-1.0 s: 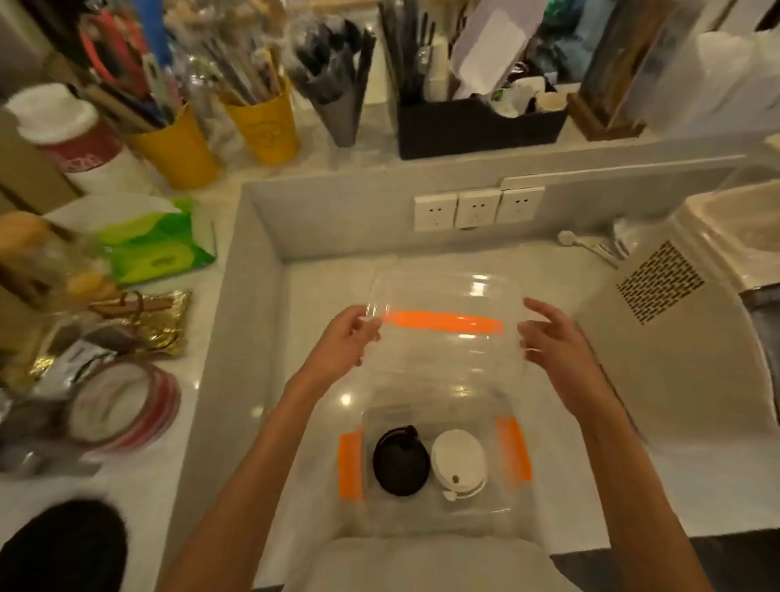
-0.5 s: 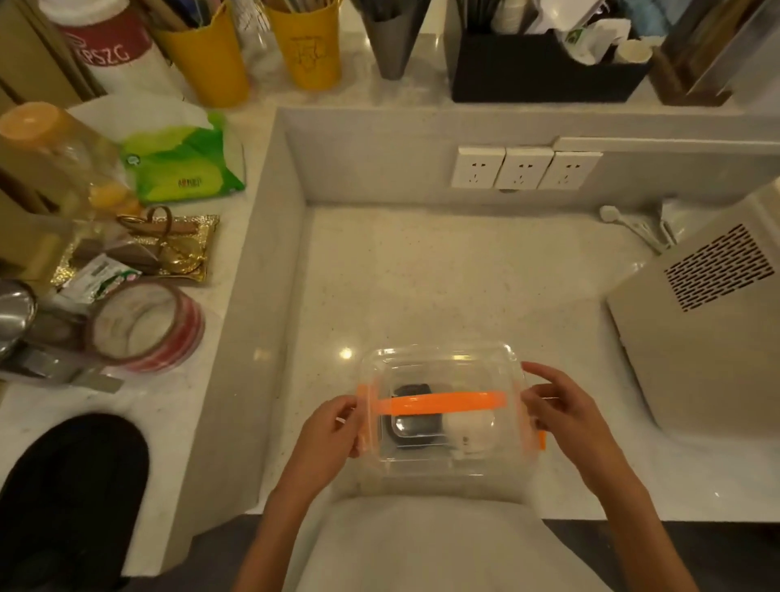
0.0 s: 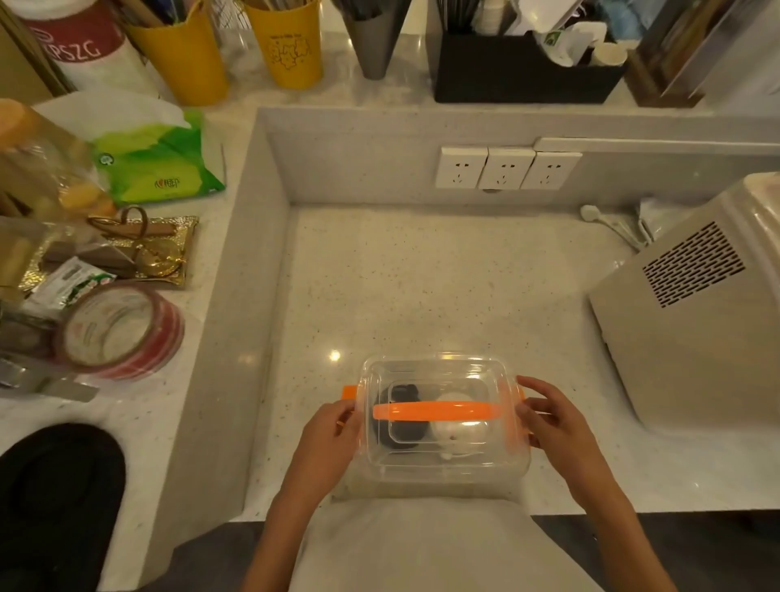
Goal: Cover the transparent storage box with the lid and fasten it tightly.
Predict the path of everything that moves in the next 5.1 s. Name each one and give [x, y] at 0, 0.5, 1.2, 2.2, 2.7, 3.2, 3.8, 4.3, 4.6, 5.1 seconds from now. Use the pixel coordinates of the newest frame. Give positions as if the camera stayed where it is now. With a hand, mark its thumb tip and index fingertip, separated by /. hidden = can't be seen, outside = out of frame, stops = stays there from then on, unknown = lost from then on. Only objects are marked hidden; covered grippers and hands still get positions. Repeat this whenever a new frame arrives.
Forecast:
clear lid with orange handle: [439, 414] [438, 416] [437, 415] [423, 352] [423, 352] [425, 351] [423, 351] [425, 350] [423, 349] [368, 237]
clear storage box with orange latches: [438, 426] [438, 426] [438, 426] [423, 363] [424, 363] [426, 362] [424, 362] [425, 361] [423, 360] [369, 251]
black cup lid: [401, 416] [401, 416] [401, 416] [394, 366] [394, 366] [398, 366] [398, 366] [398, 364] [397, 364] [351, 260]
white cup lid: [459, 422] [459, 422] [459, 422] [448, 368] [449, 368] [450, 366] [449, 367] [449, 366] [447, 366] [392, 261]
left hand: [359, 407]/[370, 406] [356, 413]/[367, 409] [356, 413]/[367, 410] [368, 352]/[351, 346] [364, 351]/[349, 341] [369, 352]/[357, 338] [370, 352]/[357, 334] [384, 370]/[374, 340] [412, 413]/[402, 389] [353, 277]/[351, 249]
right hand: [519, 404]/[513, 379] [515, 406]/[513, 381] [516, 407]/[514, 382] [482, 349]/[497, 332] [483, 351]/[492, 338] [491, 346]/[484, 348] [497, 343]/[501, 357] [501, 381]/[507, 349] [469, 419]/[470, 383] [399, 279]/[399, 259]

